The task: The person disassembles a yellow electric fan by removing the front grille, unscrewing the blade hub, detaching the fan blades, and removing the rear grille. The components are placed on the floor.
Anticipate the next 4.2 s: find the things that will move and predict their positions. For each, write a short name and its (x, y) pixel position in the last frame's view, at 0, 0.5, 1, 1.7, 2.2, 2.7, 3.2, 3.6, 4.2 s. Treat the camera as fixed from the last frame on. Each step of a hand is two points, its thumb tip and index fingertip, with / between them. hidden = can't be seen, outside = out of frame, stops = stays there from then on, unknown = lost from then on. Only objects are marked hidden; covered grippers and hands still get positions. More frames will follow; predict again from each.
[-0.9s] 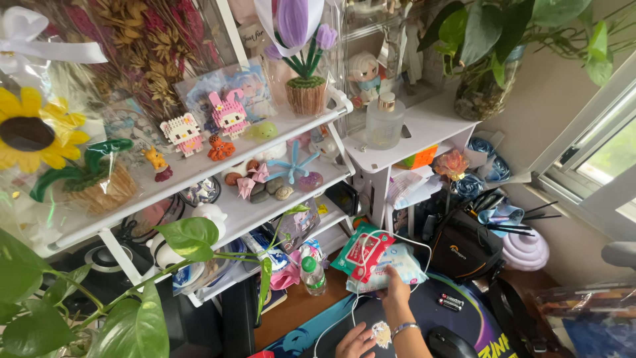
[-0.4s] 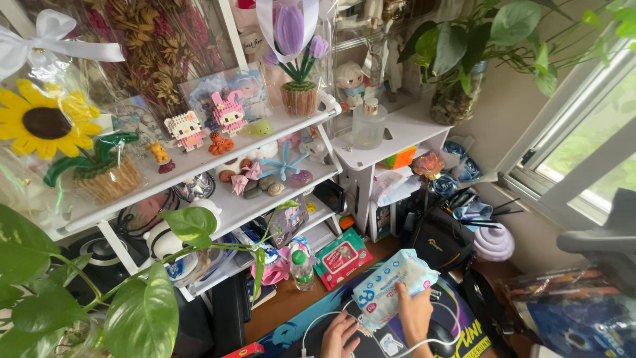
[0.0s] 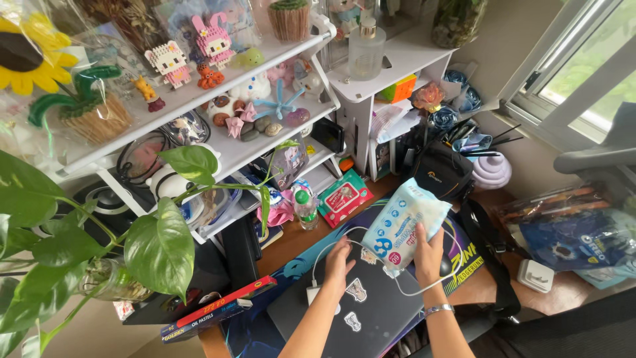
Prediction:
light blue wet wipes pack: (405, 225) (394, 218) (333, 226) (302, 346) outside outside outside outside outside
white charger with cable: (348, 241) (347, 261) (347, 261) (347, 261) (347, 261) (347, 261) (347, 261) hidden hidden
left hand: (345, 248)/(344, 238) (346, 235)/(354, 241) (317, 234)/(315, 227) outside/(287, 346) outside outside outside outside outside
right hand: (418, 225)/(427, 217) (413, 225)/(412, 214) (377, 306)/(373, 304) (310, 348)/(322, 327) outside outside outside outside outside

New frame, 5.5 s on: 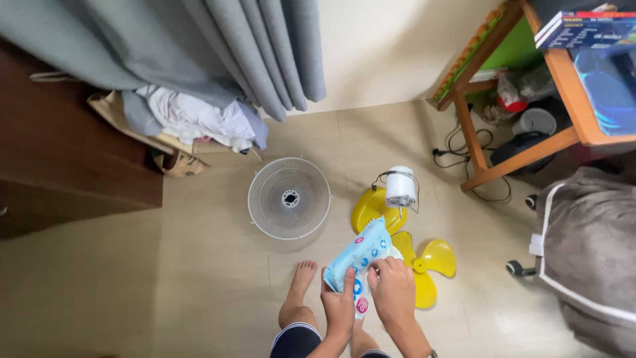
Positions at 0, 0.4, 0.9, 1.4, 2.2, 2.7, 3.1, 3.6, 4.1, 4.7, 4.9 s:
light blue wet wipes pack: (362, 261) (347, 262) (344, 261) (359, 266) (389, 257) (380, 248) (363, 241) (306, 252) (336, 238) (326, 258) (317, 251)
white wet wipe: hidden hidden hidden hidden (396, 274) (396, 263) (479, 281) (443, 267) (377, 242) (360, 231) (353, 229)
left hand: (352, 267)/(346, 265) (333, 257)/(327, 255) (329, 257)/(326, 253) (345, 264)/(340, 257) (367, 255)/(366, 251) (357, 244)/(360, 247) (339, 232)/(342, 233) (287, 248)/(290, 245) (318, 233)/(320, 233) (311, 252)/(316, 254) (302, 252)/(314, 260)
right hand: (370, 268)/(373, 266) (358, 272)/(362, 271) (369, 278)/(366, 276) (370, 276)/(372, 277) (400, 281)/(403, 273) (404, 287)/(407, 284) (493, 325)/(501, 319) (492, 269)/(495, 262) (394, 222)/(395, 222) (365, 224)/(365, 218) (362, 227)/(362, 220)

